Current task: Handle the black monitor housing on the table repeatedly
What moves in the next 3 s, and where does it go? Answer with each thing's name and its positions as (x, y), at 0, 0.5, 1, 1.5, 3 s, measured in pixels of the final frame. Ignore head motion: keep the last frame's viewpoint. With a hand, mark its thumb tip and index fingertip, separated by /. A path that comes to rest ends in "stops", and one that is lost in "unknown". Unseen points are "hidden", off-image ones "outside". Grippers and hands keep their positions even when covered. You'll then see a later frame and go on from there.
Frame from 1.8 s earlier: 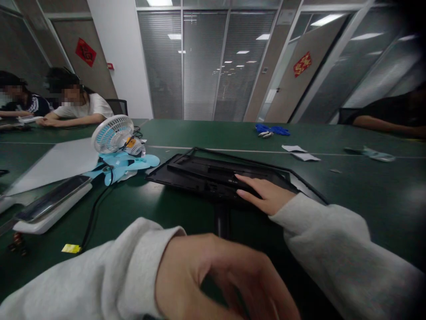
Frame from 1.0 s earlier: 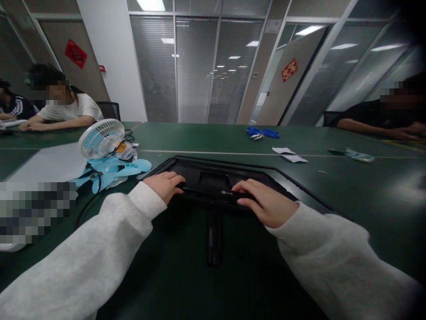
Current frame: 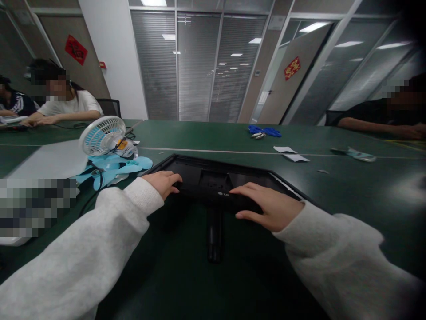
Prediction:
left hand: (175, 188)/(181, 182) (174, 193)/(180, 186) (175, 189)/(183, 181) (173, 190)/(187, 177) (165, 189)/(177, 181)
right hand: (238, 211)/(231, 193) (243, 205)/(230, 189) (245, 198)/(234, 184) (248, 191)/(237, 182) (236, 194)/(227, 185)

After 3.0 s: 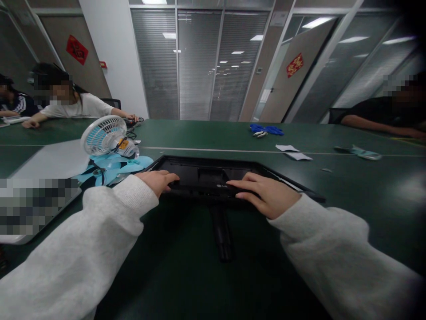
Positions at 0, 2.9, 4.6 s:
black monitor housing: (214, 180) (216, 180) (331, 176)
left hand: (166, 188)/(179, 180) (207, 162)/(206, 160) (169, 193)/(172, 184)
right hand: (239, 192)/(229, 183) (208, 169)/(206, 164) (328, 180)/(345, 184)

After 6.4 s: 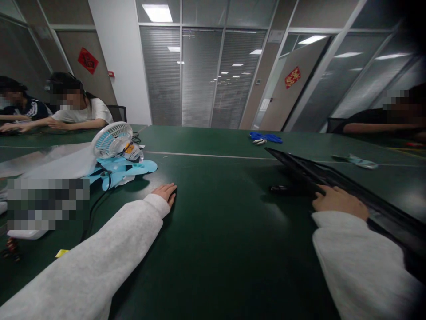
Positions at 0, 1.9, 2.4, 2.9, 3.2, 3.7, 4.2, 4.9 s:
black monitor housing: hidden (235, 178) (235, 178) (222, 179) (218, 181) stops
left hand: (174, 194)/(176, 186) (129, 169)/(114, 168) (173, 178)/(172, 159) (189, 196)/(194, 180) (188, 195)/(192, 184) (188, 194)/(191, 185) (186, 195)/(191, 186) (185, 195)/(188, 185)

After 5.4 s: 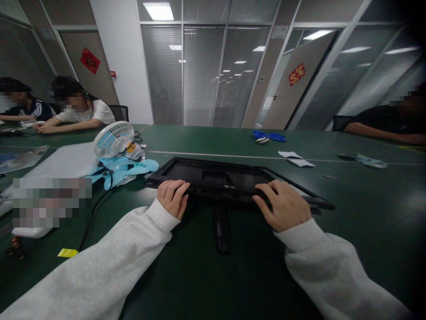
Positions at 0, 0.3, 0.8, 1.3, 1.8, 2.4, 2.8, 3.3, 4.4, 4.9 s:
left hand: (185, 196)/(189, 184) (185, 195)/(189, 184) (186, 196)/(189, 184) (186, 196)/(190, 182) (187, 195)/(191, 181) (188, 194)/(191, 180) (187, 194)/(191, 183) (187, 194)/(191, 184) (190, 156)/(183, 148) (211, 154)/(207, 146)
right hand: (255, 197)/(258, 188) (258, 197)/(259, 187) (258, 194)/(253, 184) (253, 196)/(245, 187) stops

